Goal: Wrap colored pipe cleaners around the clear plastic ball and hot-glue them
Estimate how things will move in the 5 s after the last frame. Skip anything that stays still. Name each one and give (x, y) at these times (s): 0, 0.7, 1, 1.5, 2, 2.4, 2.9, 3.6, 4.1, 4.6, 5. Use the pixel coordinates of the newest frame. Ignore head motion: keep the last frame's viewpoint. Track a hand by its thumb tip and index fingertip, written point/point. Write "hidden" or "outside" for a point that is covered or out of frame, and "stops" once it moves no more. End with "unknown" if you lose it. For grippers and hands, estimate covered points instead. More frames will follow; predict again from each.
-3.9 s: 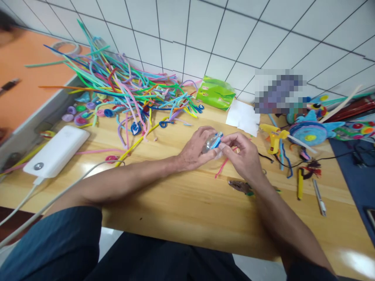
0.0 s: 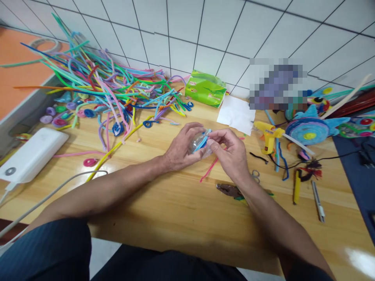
right hand: (208, 140)/(207, 137) (208, 141)/(207, 137) (207, 141)/(207, 137) (207, 140)/(206, 137) (207, 141)/(207, 140) (209, 139)/(207, 137) (213, 169)/(213, 161) (194, 201)/(191, 200) (186, 220)/(184, 216) (188, 222)/(182, 215) (171, 231)/(171, 225)

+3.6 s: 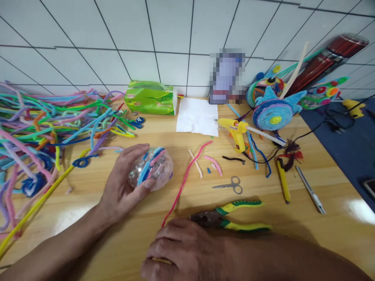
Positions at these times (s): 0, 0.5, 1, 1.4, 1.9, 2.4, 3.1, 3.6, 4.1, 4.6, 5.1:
right hand: (146, 274)/(148, 268) outside outside outside outside outside outside outside outside outside outside

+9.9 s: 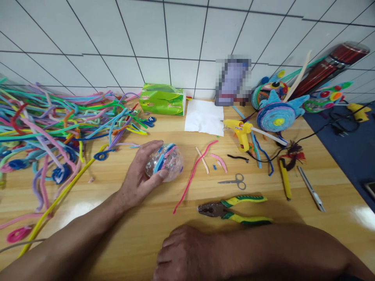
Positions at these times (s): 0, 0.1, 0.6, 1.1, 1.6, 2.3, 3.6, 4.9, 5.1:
right hand: outside outside/(155, 280) outside/(156, 280) outside/(156, 280) outside/(157, 280) outside/(155, 280) outside outside/(161, 276) (148, 274)/(153, 269)

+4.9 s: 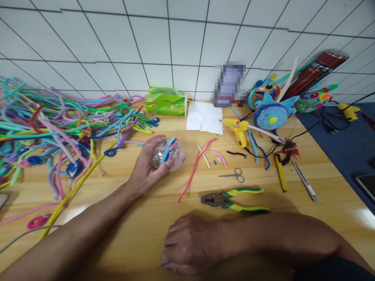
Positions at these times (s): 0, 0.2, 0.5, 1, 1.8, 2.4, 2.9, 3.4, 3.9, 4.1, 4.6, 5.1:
yellow hot glue gun: (238, 129) (238, 129) (238, 129) (238, 129) (238, 129) (238, 129) (238, 129) (238, 129) (238, 129) (237, 127) (201, 140) (196, 146)
left hand: (170, 160)/(166, 139) (172, 159)/(169, 140) (178, 160)/(174, 140) (177, 159)/(174, 140) (173, 164)/(168, 143) (172, 164)/(167, 143) (172, 162)/(168, 142) (173, 158)/(167, 139) (174, 157)/(168, 137) (174, 157)/(168, 137) (172, 156)/(163, 135) (171, 155)/(163, 135)
right hand: (161, 268)/(167, 263) (156, 258)/(160, 255) (174, 169)/(178, 165) (170, 155)/(178, 150) (170, 159)/(173, 156) (169, 157)/(173, 156) (170, 156)/(174, 155) (224, 146)/(228, 152) (233, 138)/(242, 133) (230, 132)/(236, 132) (202, 150)/(212, 152) (198, 157)/(199, 155)

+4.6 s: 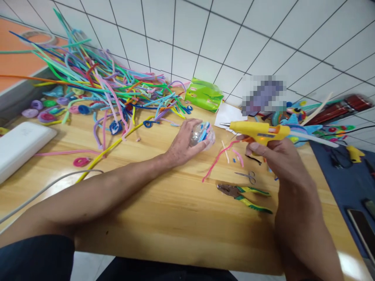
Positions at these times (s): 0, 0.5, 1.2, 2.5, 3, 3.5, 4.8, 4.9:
yellow hot glue gun: (259, 131) (240, 138) (237, 144) (232, 151) stops
right hand: (244, 142)/(247, 147) (230, 149)/(227, 148) (229, 148)/(228, 142) (228, 149)/(222, 148) (226, 149)/(220, 145) (227, 149)/(222, 147) unknown

